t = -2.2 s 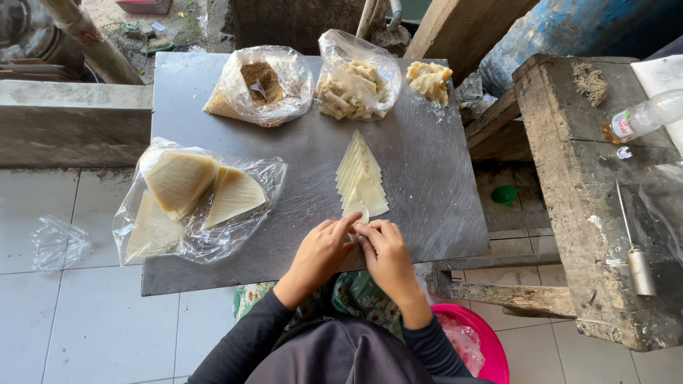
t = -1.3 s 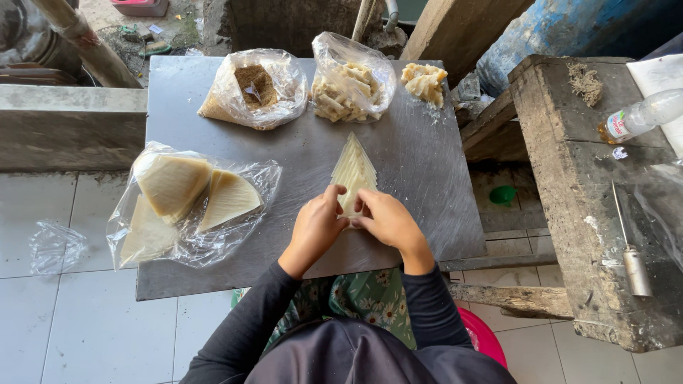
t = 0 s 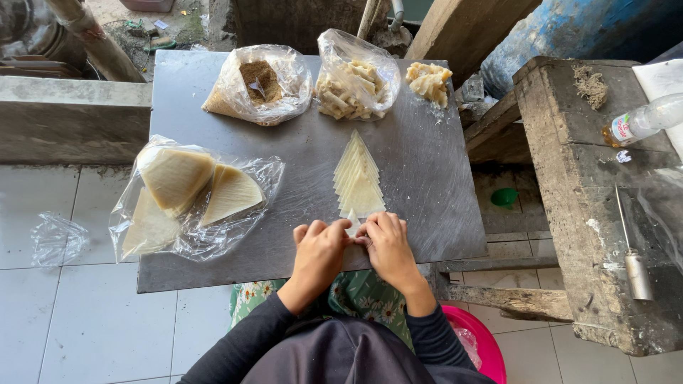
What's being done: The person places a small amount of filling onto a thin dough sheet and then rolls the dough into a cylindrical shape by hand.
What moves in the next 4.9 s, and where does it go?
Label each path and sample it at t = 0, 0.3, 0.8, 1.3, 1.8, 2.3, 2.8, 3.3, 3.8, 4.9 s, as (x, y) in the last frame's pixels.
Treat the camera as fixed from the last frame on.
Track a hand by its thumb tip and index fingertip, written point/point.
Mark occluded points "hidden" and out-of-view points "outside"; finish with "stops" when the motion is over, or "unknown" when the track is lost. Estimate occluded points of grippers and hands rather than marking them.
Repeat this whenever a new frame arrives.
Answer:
thin triangular dough sheet: (353, 229) (352, 229) (351, 232) (352, 236) (348, 232) (343, 218) (388, 113) hidden hidden hidden
left hand: (349, 236)/(349, 224) (346, 238)/(347, 219) (349, 241)/(340, 229) (348, 239)/(348, 226) (341, 216)/(330, 189) (327, 204)/(320, 176) (346, 218)/(334, 190) (340, 215)/(338, 191) stops
right hand: (359, 238)/(359, 233) (355, 239)/(358, 232) (356, 239)/(361, 234) (359, 240)/(359, 236) (348, 218)/(360, 212) (350, 222)/(348, 212) (399, 117)/(394, 115) (262, 102)/(269, 97) (260, 78)/(260, 83) (263, 84)/(264, 83)

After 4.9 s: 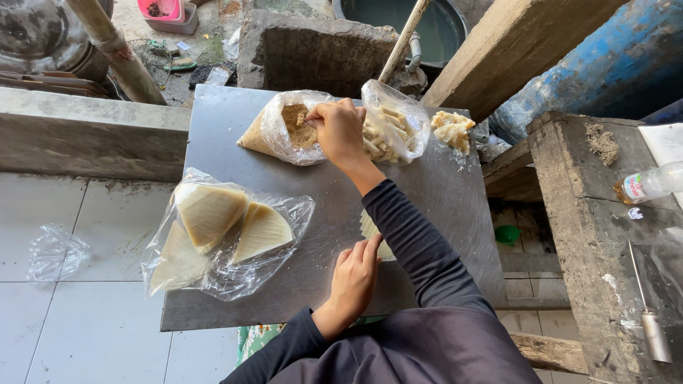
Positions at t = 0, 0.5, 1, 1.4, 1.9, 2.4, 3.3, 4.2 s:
thin triangular dough sheet: (380, 243) (380, 243) (380, 243) (380, 243) (380, 243) (380, 243) (380, 243) (396, 239)
small plastic scoop: (305, 119) (312, 119) (392, 205) (396, 247) (392, 249) (392, 249) (300, 125) (300, 125)
left hand: (378, 259)/(378, 235) (378, 257)/(380, 233) (379, 259)/(374, 231) (376, 257)/(373, 229) (377, 258)/(378, 230) (378, 259)/(379, 231) (381, 263)/(381, 234) (384, 259)/(392, 234)
right hand: (307, 120)/(308, 120) (315, 122)/(318, 120) (400, 206)/(400, 203) (407, 248)/(401, 245) (405, 249)/(404, 250) (409, 250)/(409, 252) (325, 136)/(324, 124) (407, 251)/(410, 249)

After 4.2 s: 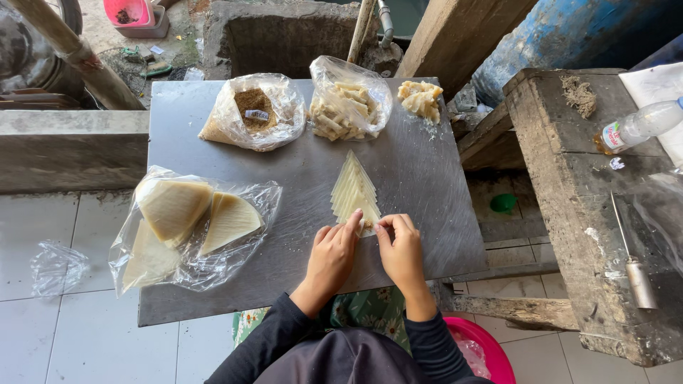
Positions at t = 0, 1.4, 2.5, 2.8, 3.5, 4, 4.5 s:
thin triangular dough sheet: (364, 214) (361, 213) (359, 203) stops
left hand: (354, 236)/(357, 209) (357, 237)/(357, 207) (360, 209)/(351, 181) (354, 211)/(360, 185) (361, 208)/(347, 183) (353, 209)/(348, 193) (349, 207)/(354, 193)
right hand: (376, 226)/(380, 224) (367, 230)/(364, 223) (362, 209)/(362, 204) stops

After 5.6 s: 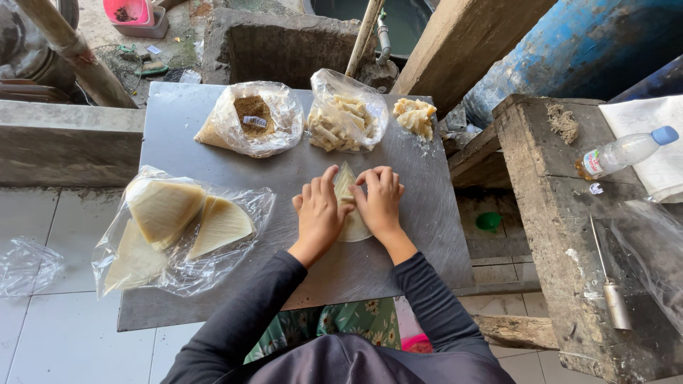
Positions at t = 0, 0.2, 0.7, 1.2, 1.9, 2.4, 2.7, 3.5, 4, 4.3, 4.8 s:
thin triangular dough sheet: (347, 198) (352, 200) (352, 193) (348, 184) (317, 103) hidden hidden hidden hidden hidden hidden
small plastic scoop: (254, 122) (254, 122) (254, 122) (254, 122) (254, 122) (245, 110) (250, 109) (259, 108) (323, 164) (352, 220) (350, 230)
left hand: (351, 209)/(333, 168) (351, 215)/(331, 170) (352, 213)/(330, 169) (352, 214)/(331, 170) (351, 213)/(328, 170) (345, 236)/(333, 200) (333, 235)/(338, 203) (336, 238)/(330, 200) (341, 236)/(330, 206) stops
right hand: (351, 187)/(360, 181) (371, 190)/(364, 185) (378, 202)/(357, 187) (359, 188)/(358, 177) (313, 104)/(314, 99) (257, 105)/(255, 107) (254, 99)/(257, 106) (264, 111)/(262, 109) (331, 166)/(329, 162) (360, 220)/(357, 218) (358, 227)/(359, 230)

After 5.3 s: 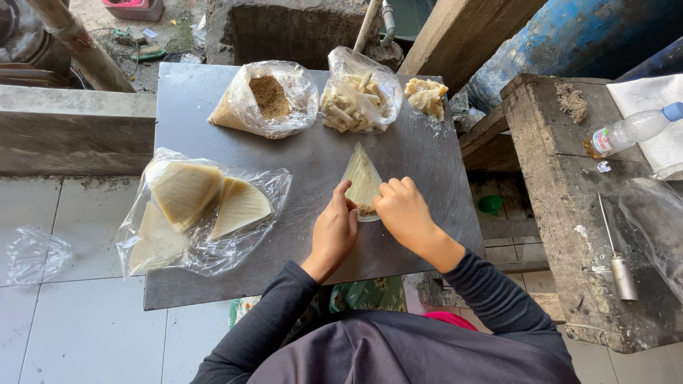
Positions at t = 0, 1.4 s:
small plastic scoop: (375, 207) (268, 92)
left hand: (353, 211)/(345, 181) (368, 210)/(363, 178)

